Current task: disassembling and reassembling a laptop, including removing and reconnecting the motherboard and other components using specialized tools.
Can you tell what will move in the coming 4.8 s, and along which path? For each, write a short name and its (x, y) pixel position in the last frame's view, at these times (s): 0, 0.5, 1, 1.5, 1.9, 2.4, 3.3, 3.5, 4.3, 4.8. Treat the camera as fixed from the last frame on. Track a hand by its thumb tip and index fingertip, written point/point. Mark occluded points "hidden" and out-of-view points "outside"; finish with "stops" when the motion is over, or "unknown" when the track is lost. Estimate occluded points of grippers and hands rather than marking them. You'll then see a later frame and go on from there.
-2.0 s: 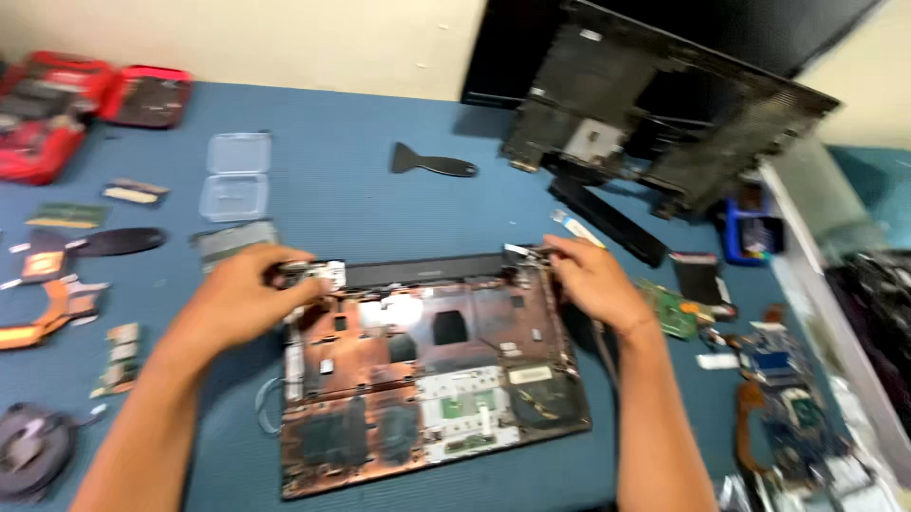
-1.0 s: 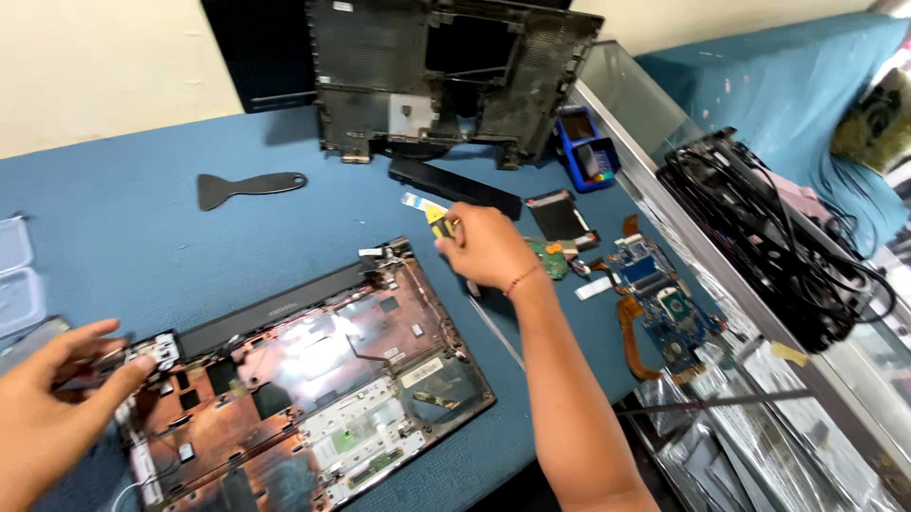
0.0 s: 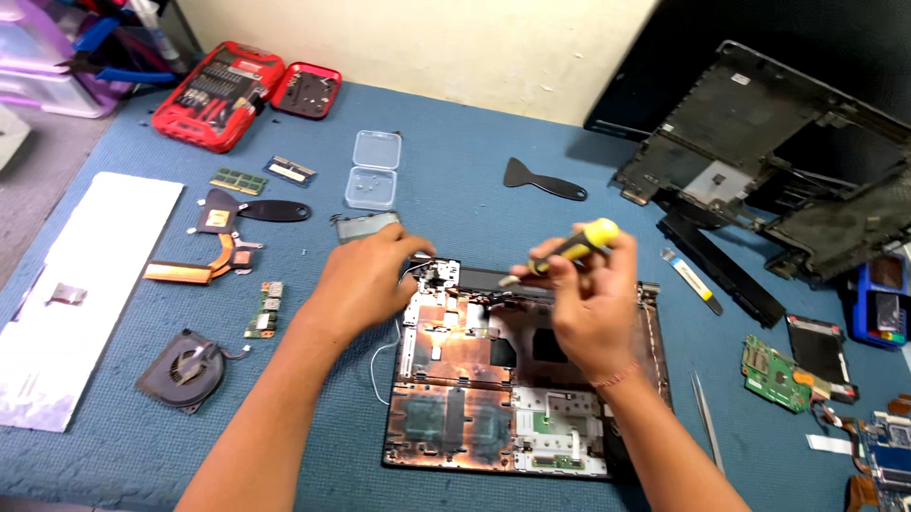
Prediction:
yellow and black screwdriver: (559, 256) (482, 222) (455, 233) (460, 249) (466, 248) (462, 225) (443, 221) (464, 223) (429, 261) (441, 248)
left hand: (405, 281)/(424, 254) (398, 278)/(419, 257) (415, 242)/(434, 194) (476, 223)/(487, 231) (480, 221)/(479, 212) (481, 221)/(476, 205) (456, 216)/(454, 205) (479, 221)/(473, 204) (410, 250)/(420, 232) (432, 270)/(438, 266)
right hand: (558, 259)/(580, 231) (479, 224)/(497, 201) (444, 250)/(465, 222) (455, 247)/(459, 244) (460, 243)/(456, 240) (450, 237)/(459, 219) (439, 234)/(440, 223) (461, 238)/(458, 234) (433, 246)/(449, 230) (440, 234)/(460, 230)

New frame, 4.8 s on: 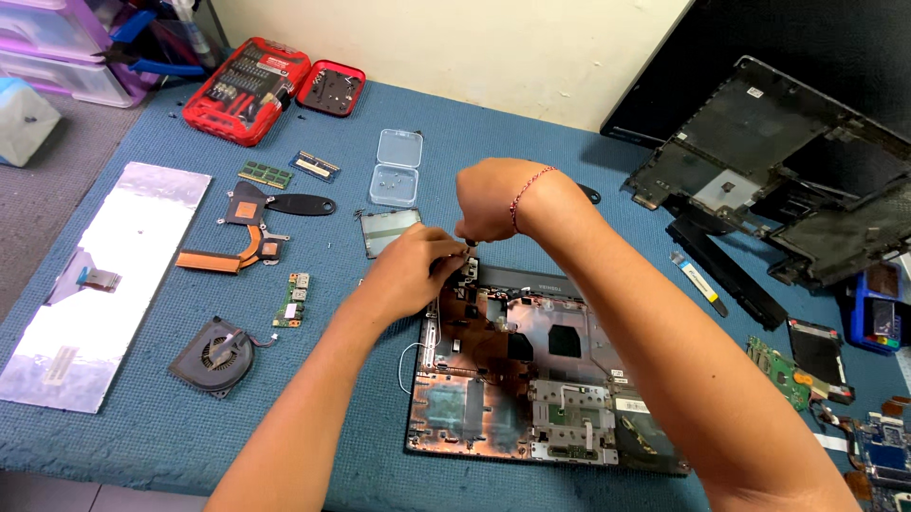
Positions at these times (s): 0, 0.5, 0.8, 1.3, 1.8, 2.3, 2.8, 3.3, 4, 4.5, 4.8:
yellow and black screwdriver: (470, 242) (471, 243) (472, 244) (472, 242) (472, 230) (473, 216) (478, 216) (481, 216) (483, 220) (486, 221) (524, 198)
left hand: (458, 263)/(463, 260) (472, 260)/(477, 261) (471, 264)/(475, 256) (477, 250)/(476, 255) (466, 253)/(466, 248) (464, 262)/(463, 247) (469, 253)/(472, 199) (472, 242)/(482, 227) (475, 239)/(481, 234) (460, 262)/(470, 251) (473, 233)/(478, 221)
right hand: (469, 228)/(486, 225) (471, 235)/(485, 225) (468, 231)/(483, 221) (477, 232)/(485, 226) (473, 235)/(482, 232) (467, 231)/(468, 204) (459, 219)/(478, 199) (469, 216)/(474, 192) (461, 222)/(490, 195) (481, 211)/(486, 183) (541, 177)/(550, 149)

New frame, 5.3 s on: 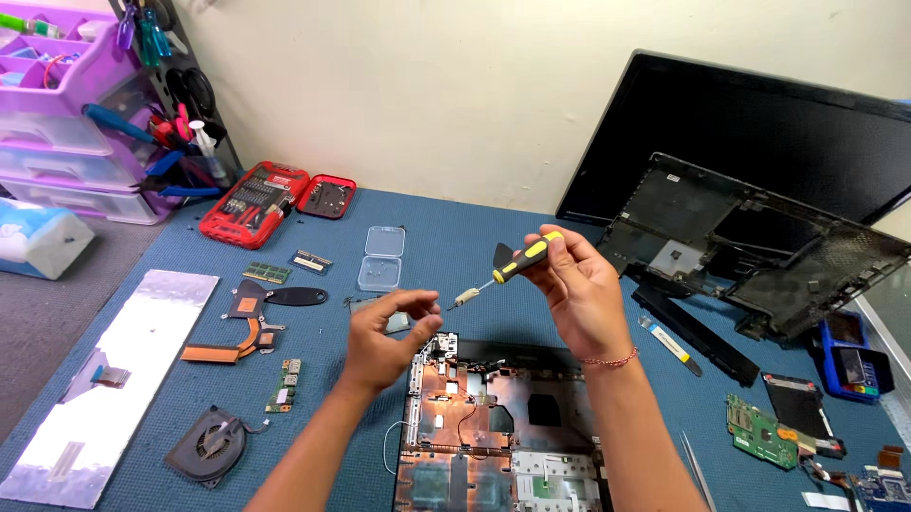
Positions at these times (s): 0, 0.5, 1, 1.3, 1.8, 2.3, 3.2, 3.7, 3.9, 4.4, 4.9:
yellow and black screwdriver: (504, 272) (458, 276) (462, 279) (470, 289) (465, 293) (550, 266) (611, 316) (614, 321) stops
left hand: (446, 318)/(440, 297) (407, 293)/(408, 282) (416, 292)/(405, 268) (442, 312)/(448, 301) (435, 307)/(438, 311) (460, 328)/(470, 312) (470, 356)/(474, 343) (448, 333)/(439, 277) (438, 323)/(410, 262) (356, 289)/(255, 226) (394, 303)/(372, 255)
right hand: (556, 238)/(543, 230) (504, 264)/(505, 258) (496, 268)/(504, 250) (480, 277)/(489, 255) (461, 303)/(476, 273) (541, 266)/(561, 231) (602, 315)/(641, 321) (622, 326)/(628, 316) (643, 330)/(630, 315) stops

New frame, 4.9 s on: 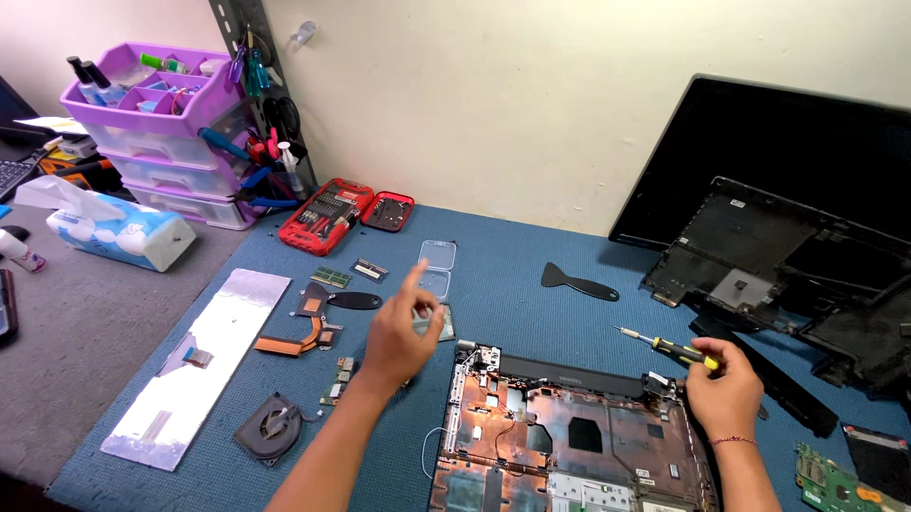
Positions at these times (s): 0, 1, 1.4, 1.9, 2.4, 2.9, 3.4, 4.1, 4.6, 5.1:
red and black screwdriver: hidden hidden hidden hidden hidden (95, 400) (95, 400) (95, 400) (96, 395) (411, 309)
left hand: (441, 310)/(424, 263) (436, 305)/(382, 260) (423, 302)/(364, 256) (441, 320)/(390, 266) (389, 454)/(362, 425) (386, 479)/(372, 445) (358, 475)/(356, 448) (341, 487)/(343, 493) (364, 485)/(355, 497) (369, 444)/(356, 407)
right hand: (702, 366)/(691, 345) (718, 337)/(722, 340) (714, 352)/(725, 341) (713, 352)/(723, 342) (710, 350)/(718, 340) (707, 353)/(713, 341) (688, 362)/(688, 350) (176, 453)/(165, 429) (94, 415)/(67, 429) (441, 305)/(447, 278)

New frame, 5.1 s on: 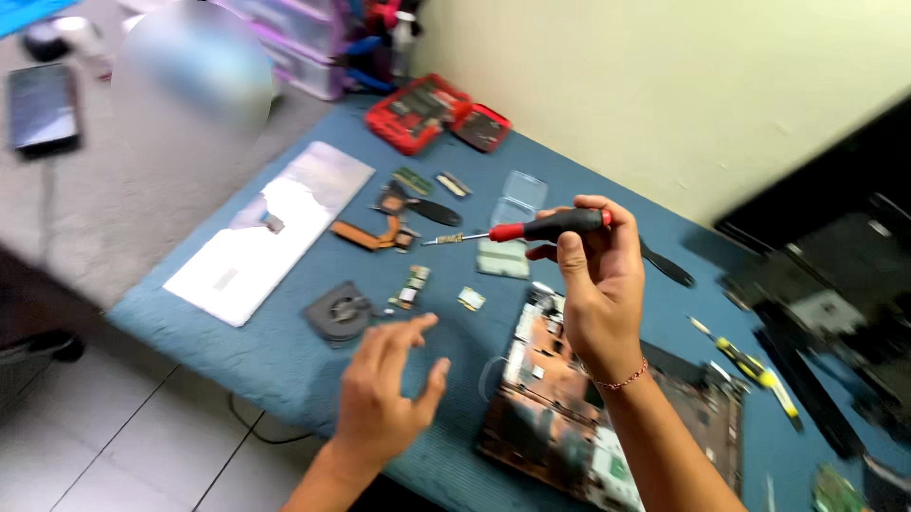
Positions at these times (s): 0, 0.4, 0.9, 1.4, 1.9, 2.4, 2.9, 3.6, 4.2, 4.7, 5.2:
red and black screwdriver: (521, 230) (699, 300) (673, 296) (611, 262) (595, 256) (597, 261) (608, 249) (591, 241) (596, 240) (592, 245) (599, 240)
left hand: (441, 359)/(433, 319) (641, 293)/(641, 296) (623, 291)/(622, 293) (535, 273)/(538, 268) (546, 252)/(554, 244) (623, 241)/(632, 235) (632, 248)/(631, 235) (639, 244)/(607, 220) (639, 237)/(613, 222) (647, 237)/(639, 224) (650, 252)/(659, 215)
right hand: (571, 235)/(580, 205) (754, 309)/(760, 283) (705, 300)/(703, 279) (618, 256)/(622, 238) (581, 255)/(598, 241) (574, 261)/(571, 265) (584, 260)/(594, 261) (581, 263)/(582, 244) (589, 256)/(590, 247) (567, 269)/(580, 243) (588, 254)/(588, 240)

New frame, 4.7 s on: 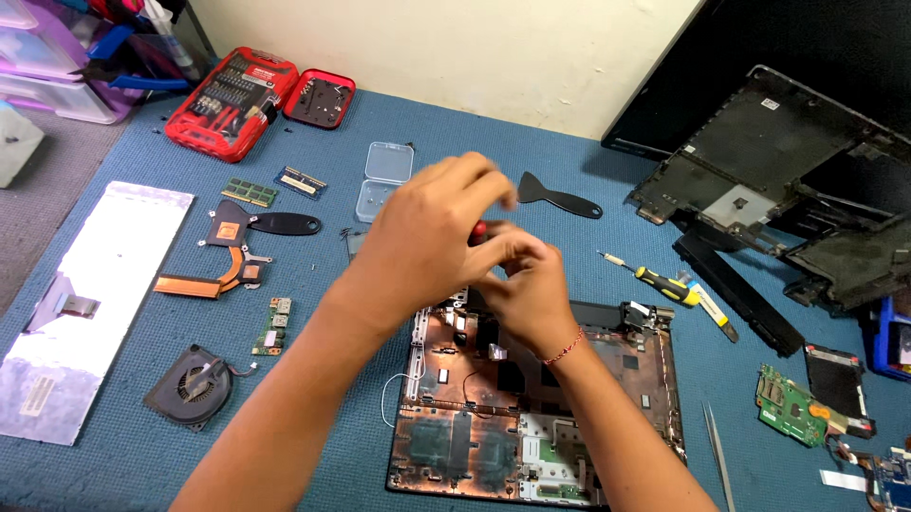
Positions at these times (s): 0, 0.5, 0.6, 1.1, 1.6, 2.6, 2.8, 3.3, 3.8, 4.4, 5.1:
red and black screwdriver: (474, 239) (475, 235) (469, 248) (467, 245) (470, 245) (481, 240) (508, 225) (599, 190) (584, 186) (577, 194) (892, 303)
left hand: (518, 227)/(504, 214) (522, 247)/(525, 197) (452, 235)/(525, 209) (464, 225)/(511, 205) (485, 220)/(505, 193) (500, 206)/(495, 181) (453, 206)/(469, 192) (481, 219)/(481, 212) (502, 190)/(485, 180) (493, 187)/(480, 179) (453, 270)/(468, 242)
right hand: (460, 267)/(467, 235) (471, 251)/(470, 232) (476, 249)/(478, 216) (482, 244)/(472, 212) (477, 254)/(480, 205) (485, 242)/(489, 201) (517, 221)/(528, 179) (660, 185)/(665, 143) (626, 200)/(662, 149) (615, 211)/(647, 166) outside

